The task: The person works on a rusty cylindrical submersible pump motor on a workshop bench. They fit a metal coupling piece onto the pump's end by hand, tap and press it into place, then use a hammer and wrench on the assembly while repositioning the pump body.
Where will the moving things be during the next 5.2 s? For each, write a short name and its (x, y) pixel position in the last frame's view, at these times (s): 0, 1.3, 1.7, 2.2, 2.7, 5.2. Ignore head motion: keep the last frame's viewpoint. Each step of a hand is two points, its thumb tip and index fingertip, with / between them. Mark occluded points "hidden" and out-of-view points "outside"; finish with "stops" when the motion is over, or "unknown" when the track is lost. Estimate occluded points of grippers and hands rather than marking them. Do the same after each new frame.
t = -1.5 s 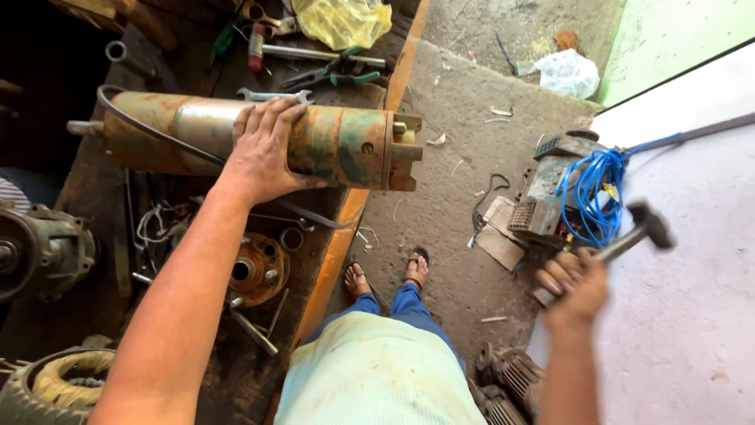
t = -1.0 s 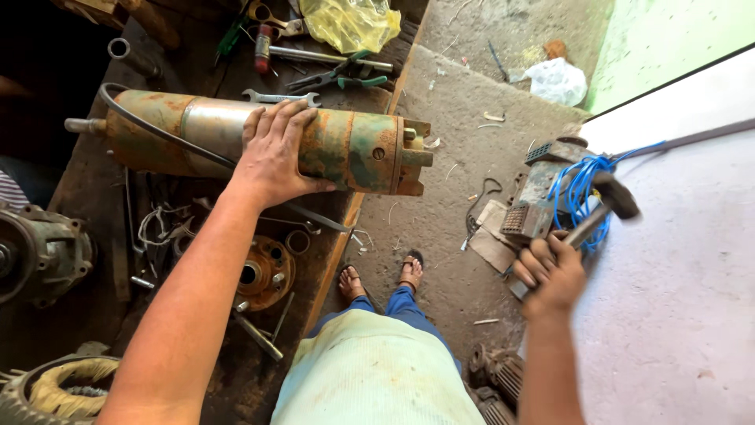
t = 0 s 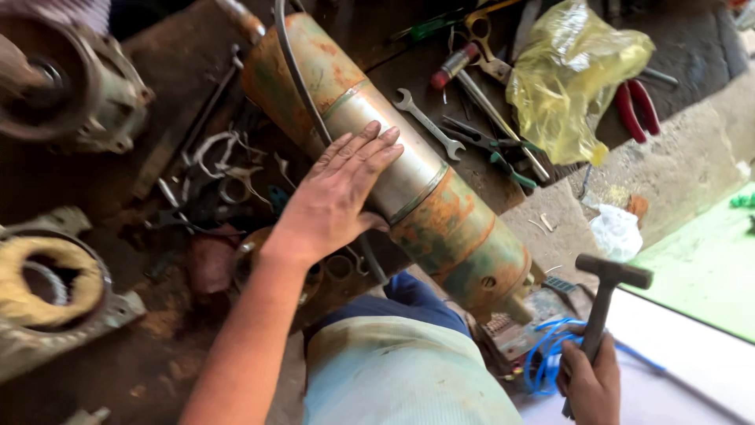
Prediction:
rusty cylindrical pump motor: (383, 165) (392, 161) (387, 163) (398, 180) (406, 160) (372, 202)
metal-headed hammer: (599, 316) (484, 124) stops
left hand: (384, 224)/(397, 145) (271, 43)/(261, 44) (253, 48)/(243, 49) (274, 66)/(250, 81) (240, 90)/(246, 59) (225, 116)/(220, 104)
right hand: (566, 343)/(573, 334) (589, 242)/(589, 233) (506, 315)/(530, 261) (586, 236)/(547, 228) (603, 207)/(553, 210) (597, 267)/(561, 265)

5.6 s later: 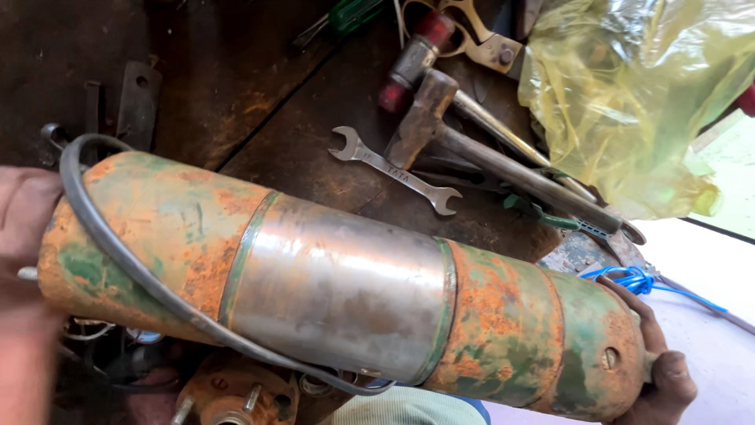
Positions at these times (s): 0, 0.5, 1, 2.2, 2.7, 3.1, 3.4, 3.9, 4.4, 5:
rusty cylindrical pump motor: (342, 289) (341, 263) (343, 233) (358, 260) (350, 253) (350, 250) (357, 262) (350, 218) (358, 219) (360, 205)
left hand: (90, 230)/(72, 211) (109, 206)/(100, 152) (266, 405)/(249, 399) outside outside outside/(514, 421) (505, 336)/(492, 324) (531, 283)/(520, 264) (515, 303)/(508, 284) (516, 277)/(514, 265)
right hand: (675, 342)/(608, 288) (635, 305)/(585, 267) (623, 281)/(570, 239) (568, 259)/(558, 240) (565, 249)/(552, 236) (565, 248)/(560, 233) (576, 255)/(567, 235) (573, 232)/(561, 230) (576, 239)/(564, 235) (573, 224)/(567, 215)

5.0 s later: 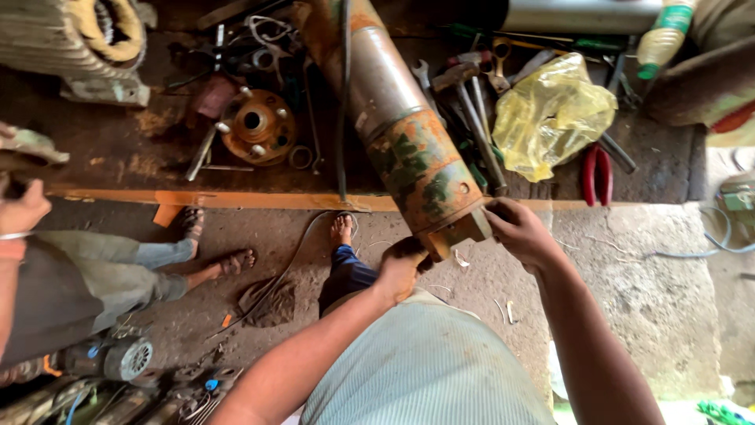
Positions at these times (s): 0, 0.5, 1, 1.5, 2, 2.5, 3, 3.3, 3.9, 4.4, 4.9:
left hand: (431, 240)/(435, 235) (434, 246)/(435, 239) (422, 250)/(424, 239) (424, 250)/(423, 239) (430, 257)/(430, 247) (430, 253)/(431, 246) (429, 255)/(431, 248) (424, 257)/(429, 247) (411, 252)/(417, 246) (413, 254)/(420, 251) (434, 250)/(437, 244)
right hand: (483, 212)/(483, 215) (484, 207)/(485, 206) (483, 211)/(480, 210) (486, 209)/(478, 214) (489, 214)/(484, 211) (501, 217)/(491, 217) (493, 216)/(485, 219) (491, 215)/(481, 219) (485, 211)/(474, 223) (488, 214)/(481, 213) (498, 212)/(488, 215)

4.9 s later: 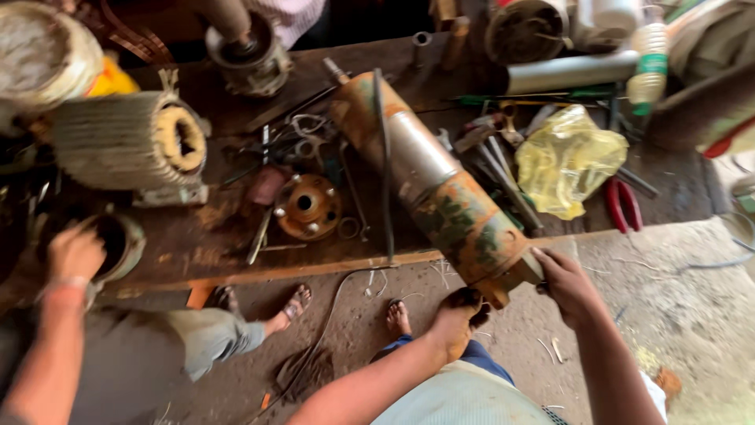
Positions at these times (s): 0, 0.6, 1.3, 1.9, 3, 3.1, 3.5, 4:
small dark metal coupling piece: hidden hidden hidden hidden (547, 342) (546, 342) (539, 343) (526, 343)
left hand: (481, 297)/(482, 290) (484, 301)/(485, 295) (475, 302)/(474, 296) (476, 303)/(477, 294) (475, 305)/(471, 292) (475, 304)/(471, 292) (474, 303)/(471, 293) (482, 321)/(485, 310)
right hand: (537, 251)/(526, 256) (538, 251)/(528, 258) (530, 256)/(521, 255) (557, 255)/(545, 252) (559, 319)/(547, 328) (557, 318)/(544, 328) (547, 320)/(535, 329) (534, 322)/(523, 328)

